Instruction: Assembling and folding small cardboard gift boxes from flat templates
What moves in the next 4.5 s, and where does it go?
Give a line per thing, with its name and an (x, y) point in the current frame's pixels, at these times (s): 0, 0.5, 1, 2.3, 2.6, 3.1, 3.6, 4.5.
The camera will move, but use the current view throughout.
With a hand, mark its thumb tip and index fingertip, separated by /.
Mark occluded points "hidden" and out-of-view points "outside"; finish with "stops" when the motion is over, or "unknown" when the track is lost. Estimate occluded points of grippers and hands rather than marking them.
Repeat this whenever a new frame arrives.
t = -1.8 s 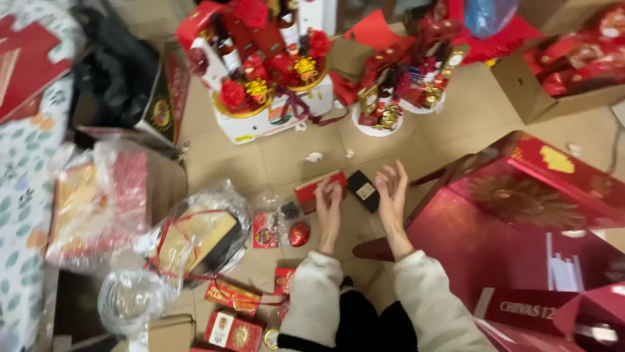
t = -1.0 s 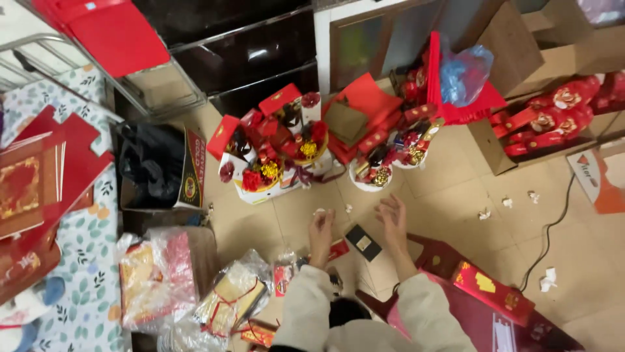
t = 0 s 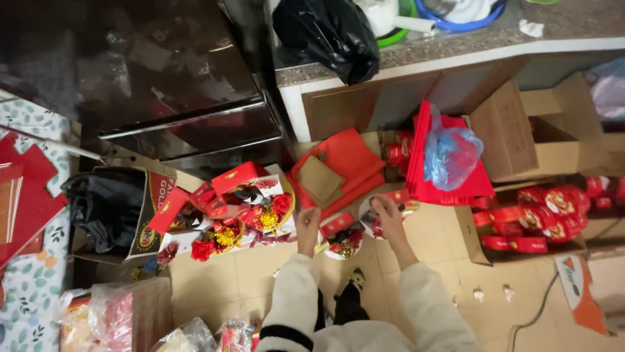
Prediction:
stack of flat cardboard templates: (318, 180) (318, 180) (318, 180) (351, 221) (344, 222) (339, 285) outside outside
small folded cardboard box: hidden hidden (372, 163) (393, 195) (383, 210) (382, 306) outside outside
left hand: (319, 210)/(314, 209) (331, 202)/(321, 202) (340, 211)/(324, 210) (343, 236)/(336, 228) (341, 241)/(331, 226) (331, 298)/(325, 284) outside outside
right hand: (373, 201)/(377, 194) (371, 190)/(375, 188) (375, 194)/(387, 193) (392, 179)/(395, 191) (382, 203)/(374, 202) (387, 308)/(371, 300) outside outside

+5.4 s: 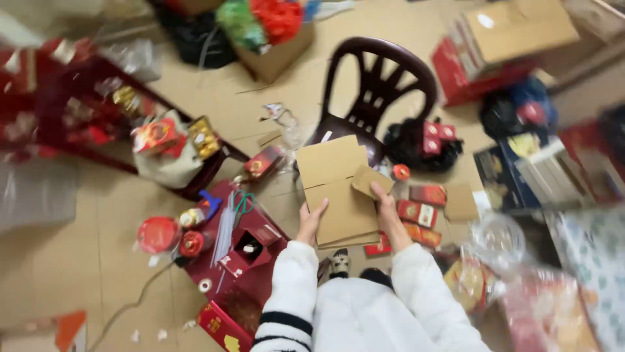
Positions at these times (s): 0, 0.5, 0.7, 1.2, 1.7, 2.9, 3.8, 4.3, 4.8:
stack of flat cardboard templates: (338, 192) (295, 141) (270, 136) (241, 152) (238, 161) (296, 258) (278, 236) stops
small folded cardboard box: (372, 182) (309, 118) (280, 114) (243, 129) (232, 142) (273, 220) hidden hidden (272, 220)
red Chivas 12 carton: (250, 250) (250, 250) (250, 250) (250, 250) (250, 250) (250, 250) (239, 220) (232, 224) (245, 259)
whisky bottle: (249, 248) (249, 248) (249, 248) (249, 248) (249, 248) (249, 248) (227, 216) (215, 205) (203, 209)
left hand: (332, 199)/(316, 197) (297, 152)/(291, 161) (275, 145)/(270, 157) (249, 156)/(246, 166) (249, 166)/(246, 177) (307, 266)/(309, 281) (251, 203)/(235, 242) (248, 206)/(235, 238) (248, 233)/(248, 262)
right hand: (373, 186)/(378, 180) (312, 121)/(312, 118) (285, 116)/(284, 115) (246, 124)/(245, 128) (233, 135)/(230, 145) (285, 231)/(264, 223) (228, 214)/(219, 220) (210, 205)/(192, 204) unknown

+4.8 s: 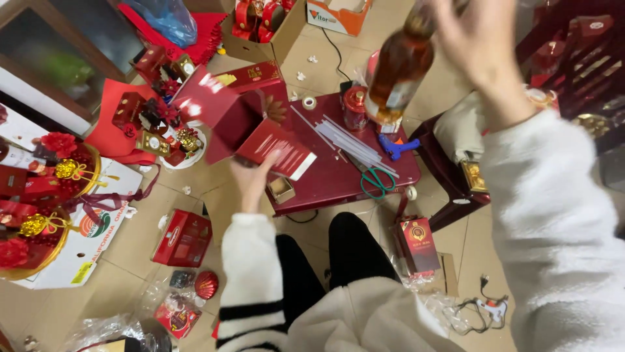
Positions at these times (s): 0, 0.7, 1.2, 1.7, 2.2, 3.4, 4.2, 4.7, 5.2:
red Chivas 12 carton: (259, 142) (245, 184) (255, 177) (288, 162) (304, 154) (315, 173) (312, 175) (311, 180) (312, 181)
whisky bottle: (329, 98) (339, 80) (346, 89) (349, 99) (348, 86) (321, 97) stops
left hand: (279, 153)/(248, 143) (261, 213)/(245, 206) (269, 209)/(251, 201) (308, 186)/(291, 202) (321, 190)/(287, 163) (309, 158)/(312, 143) (306, 161)/(292, 145) (316, 171)/(288, 144) (308, 166)/(295, 141)

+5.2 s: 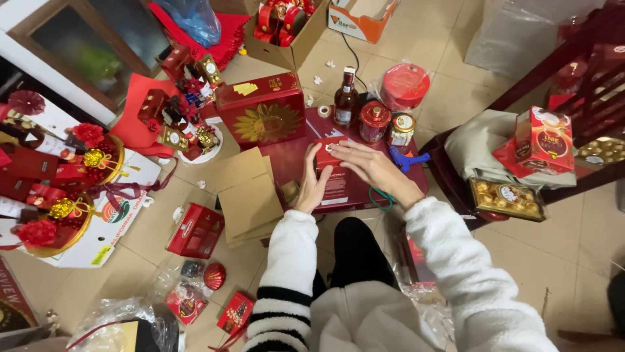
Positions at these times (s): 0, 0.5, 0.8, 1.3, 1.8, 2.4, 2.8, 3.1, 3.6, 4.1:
red Chivas 12 carton: (332, 172) (327, 170) (334, 171) (393, 172) (476, 179) (614, 152) (598, 136) (598, 137) (579, 164) (579, 164)
left hand: (331, 165)/(321, 142) (320, 159)/(316, 147) (331, 176)/(309, 148) (318, 161)/(330, 146) (404, 161)/(427, 152) (507, 268)/(510, 246) (497, 251)/(499, 233) (494, 250)/(492, 234) (517, 266)/(515, 248) (515, 339)/(512, 321)
right hand: (341, 163)/(331, 155) (336, 176)/(328, 160) (351, 181)/(353, 162) (451, 190)/(448, 162) (493, 236)/(543, 211) (566, 190)/(616, 188) (561, 182)/(604, 174) (563, 183)/(602, 181) (569, 261)/(598, 259) outside

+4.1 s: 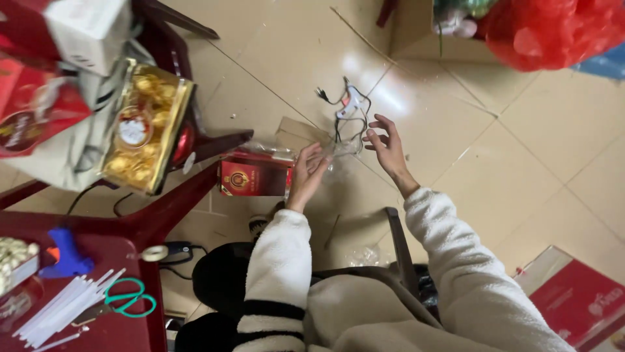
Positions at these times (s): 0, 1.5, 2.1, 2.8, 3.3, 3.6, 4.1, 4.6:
single cardboard box template: (301, 139) (329, 98) (243, 184) outside outside outside outside outside
dark red box with gold emblem: (256, 176) (264, 162) (245, 203) (213, 269) stops
left hand: (331, 158)/(318, 143) (318, 166)/(302, 158) (221, 225)/(209, 208) outside outside outside outside outside
right hand: (369, 131)/(376, 116) (345, 98)/(352, 92) (271, 182)/(283, 132) (126, 348)/(100, 345) outside outside outside outside

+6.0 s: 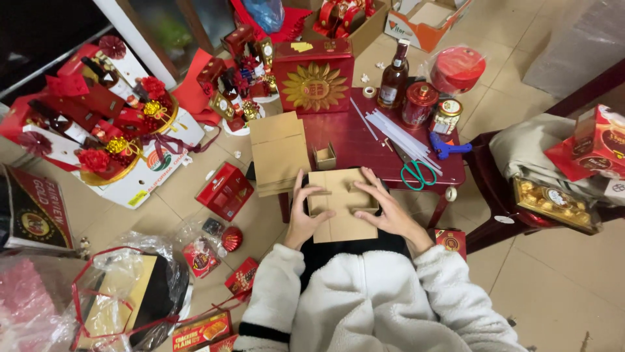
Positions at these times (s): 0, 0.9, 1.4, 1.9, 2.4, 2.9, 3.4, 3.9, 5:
single cardboard box template: (342, 204) (338, 209) (340, 213) (342, 213) (341, 210) (339, 203) (344, 197) (338, 192) (307, 155)
left hand: (338, 213)/(323, 188) (331, 209)/(321, 194) (316, 221)/(316, 203) (318, 216)/(317, 207) (313, 209)/(300, 209) (310, 199)/(310, 192) (327, 227)/(308, 188) (313, 201)/(302, 188) (276, 145)/(283, 137)
right hand: (356, 215)/(353, 182) (357, 230)/(357, 184) (371, 206)/(353, 190) (372, 211)/(359, 199) (373, 204)/(365, 187) (372, 215)/(367, 184) (370, 215)/(372, 179) (366, 204)/(378, 183) (319, 182)/(337, 152)

